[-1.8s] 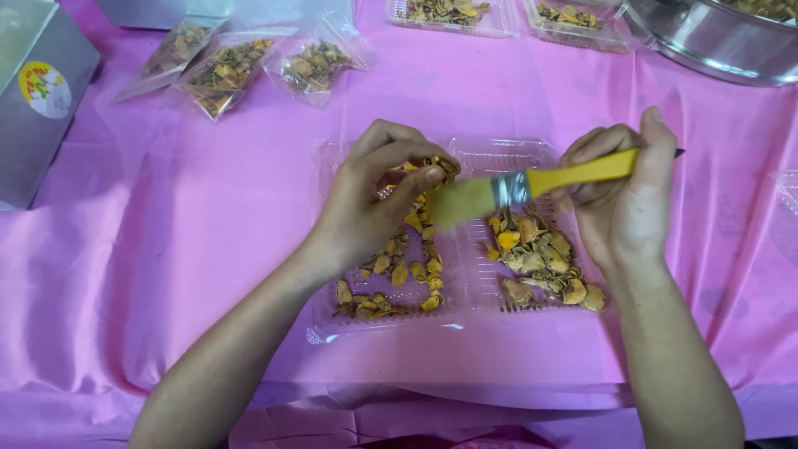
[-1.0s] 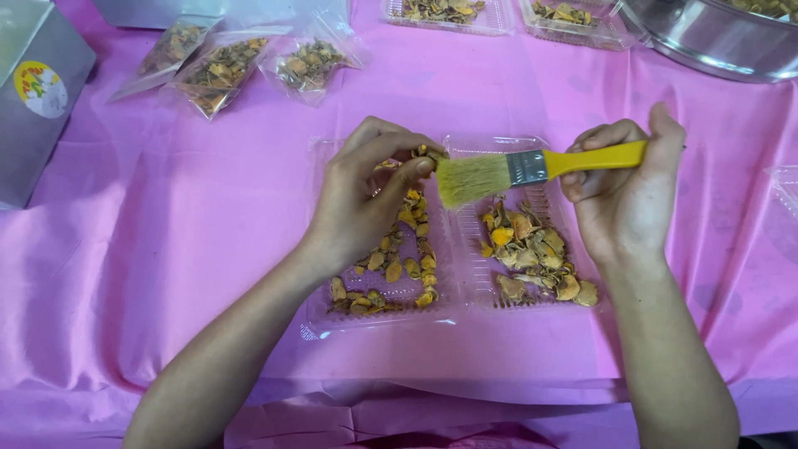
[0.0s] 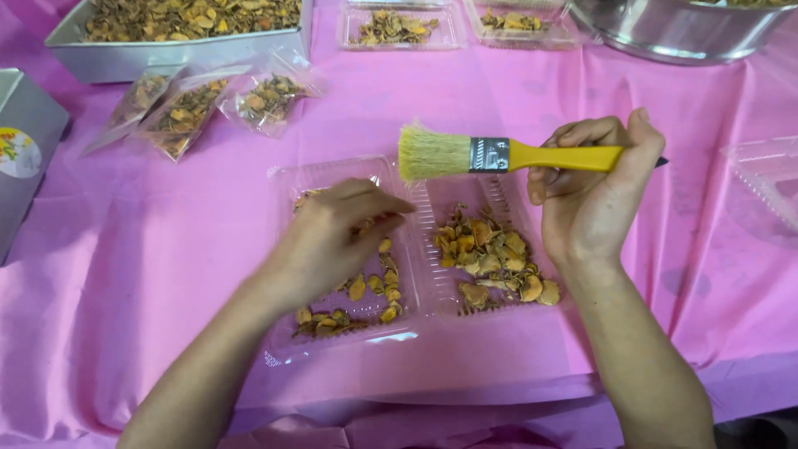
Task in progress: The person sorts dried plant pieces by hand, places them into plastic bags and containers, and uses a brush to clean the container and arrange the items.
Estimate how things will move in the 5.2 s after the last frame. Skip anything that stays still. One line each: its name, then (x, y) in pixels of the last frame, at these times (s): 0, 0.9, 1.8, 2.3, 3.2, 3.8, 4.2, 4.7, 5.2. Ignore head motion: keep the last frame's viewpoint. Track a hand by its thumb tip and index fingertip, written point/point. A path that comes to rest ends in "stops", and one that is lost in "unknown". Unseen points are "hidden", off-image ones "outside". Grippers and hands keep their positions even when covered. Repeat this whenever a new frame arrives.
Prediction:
yellow-handled paintbrush: (525, 156) (516, 173) (498, 185) (499, 180) (500, 178) (490, 185) (492, 186) (480, 207) (505, 160)
small bunch of dried yellow-brown slices: hidden (356, 244) (368, 209) (378, 196) (379, 192) (367, 192) (368, 181) (371, 182) (378, 185)
left hand: (393, 220)/(410, 212) (350, 266)/(349, 257) (376, 215)/(379, 199) (372, 208)/(379, 199) (376, 204)/(376, 199) (371, 200)/(376, 191) (369, 190)/(370, 181) (362, 187)/(366, 175) (372, 192)/(374, 187)
right hand: (637, 117)/(569, 149) (630, 116)/(560, 157) (604, 117)/(537, 167) (606, 118)/(538, 165) (600, 127)/(534, 172) (634, 149)/(533, 178) (639, 143)/(534, 173) (617, 137)/(513, 193) (644, 133)/(541, 154)

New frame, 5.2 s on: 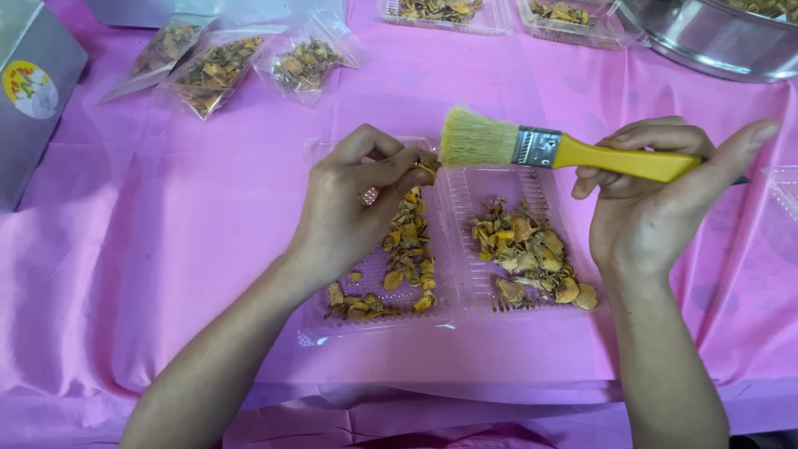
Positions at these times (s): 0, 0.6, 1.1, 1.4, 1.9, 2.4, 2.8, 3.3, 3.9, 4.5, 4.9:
yellow-handled paintbrush: (577, 152) (555, 186) (575, 152) (592, 148) (583, 157) (576, 159) (568, 162) (566, 165) (567, 167) (566, 170) (561, 173)
small bunch of dried yellow-brown slices: (425, 166) (437, 178) (466, 209) (501, 234) (501, 234) hidden hidden hidden hidden hidden hidden
left hand: (423, 173)/(426, 167) (433, 185)/(438, 176) (464, 214)/(469, 199) (483, 224)/(515, 206) (425, 281)/(432, 219) (413, 297)/(430, 224) (415, 283)/(416, 241) (417, 261)/(408, 254) (423, 243)/(410, 250) (403, 278)/(414, 237) (394, 254)/(411, 244)
right hand: (751, 137)/(617, 150) (710, 118)/(594, 164) (735, 115)/(619, 147) (758, 113)/(638, 143) (745, 115)/(625, 150) (735, 113)/(618, 150) (728, 114)/(609, 151) (724, 114)/(607, 154) (723, 114)/(610, 154) (725, 114)/(609, 154) (721, 115)/(605, 158)

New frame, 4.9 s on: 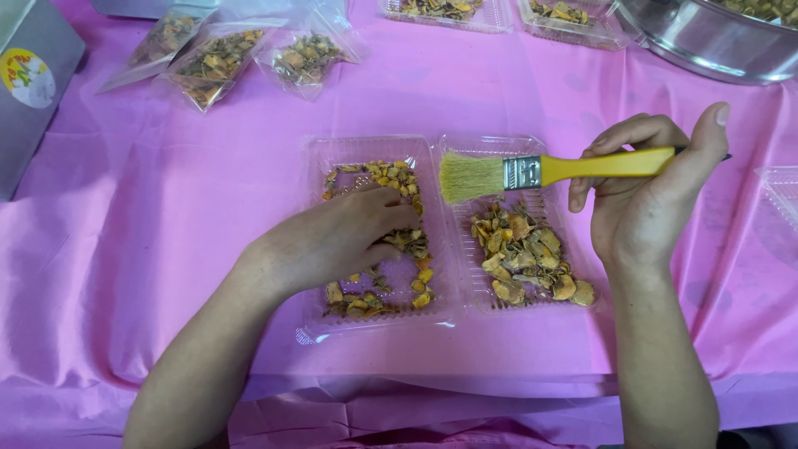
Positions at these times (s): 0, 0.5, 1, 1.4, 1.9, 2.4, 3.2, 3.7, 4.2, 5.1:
yellow-handled paintbrush: (560, 170) (556, 174) (562, 160) (541, 187) (561, 162) (532, 201) (553, 181) (542, 191) (551, 190) (574, 165)
small bunch of dried orange-yellow slices: (403, 238) (406, 218) (412, 180) (415, 185) (417, 185) (420, 186) (408, 177) (422, 173) (416, 164) (427, 174)
left hand: (393, 249)/(409, 239) (405, 225)/(423, 210) (408, 192)/(420, 176) (401, 193)/(421, 177) (426, 195)/(428, 182) (418, 195)/(428, 178) (410, 187)/(420, 176) (415, 183)/(420, 177) (413, 177)/(417, 161) (420, 183)/(432, 172)
right hand: (718, 113)/(603, 154) (714, 114)/(596, 158) (710, 114)/(604, 153) (675, 115)/(576, 173) (706, 115)/(601, 156) (661, 117)/(569, 181) (695, 118)/(595, 170) (685, 123)/(580, 175) (698, 116)/(587, 171) (719, 101)/(616, 153)

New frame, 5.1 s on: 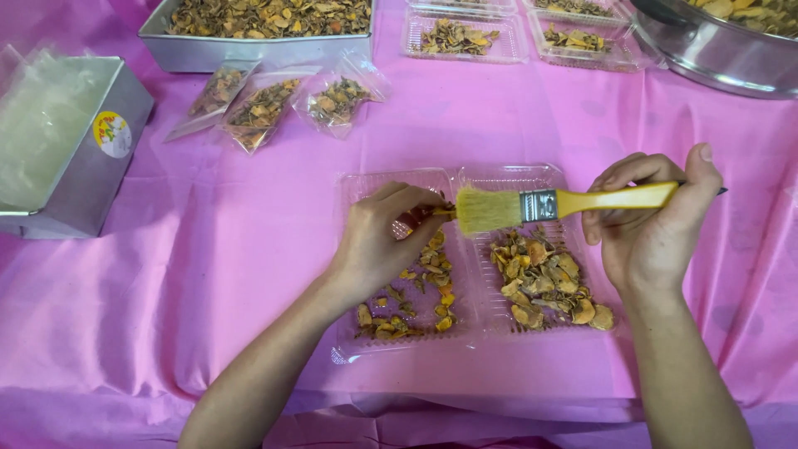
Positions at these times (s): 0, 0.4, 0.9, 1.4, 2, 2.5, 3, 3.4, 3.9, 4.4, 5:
yellow-handled paintbrush: (575, 202) (578, 202) (567, 218) (523, 251) (534, 235) (569, 208) (575, 197) (562, 207) (611, 178) (587, 174) (580, 189)
small bunch of dried orange-yellow slices: (443, 210) (442, 206) (446, 202) (454, 209) (447, 201) (439, 200) (444, 206) (442, 204) (447, 226) (500, 237) (496, 251)
left hand: (437, 217)/(447, 208) (438, 212)/(445, 201) (439, 209)/(443, 198) (446, 215)/(449, 206) (439, 207)/(443, 198) (436, 207)/(437, 194) (438, 212)/(441, 201) (433, 209)/(440, 199) (447, 228)/(451, 224) (487, 244)/(496, 230) (409, 288)/(415, 217)
right hand: (703, 147)/(613, 192) (704, 150)/(618, 191) (663, 157)/(602, 204) (601, 177)/(550, 230) (636, 168)/(567, 217) (668, 158)/(601, 194) (676, 154)/(611, 188) (668, 155)/(594, 198) (722, 145)/(644, 171) (716, 142)/(633, 170) (705, 142)/(622, 177)

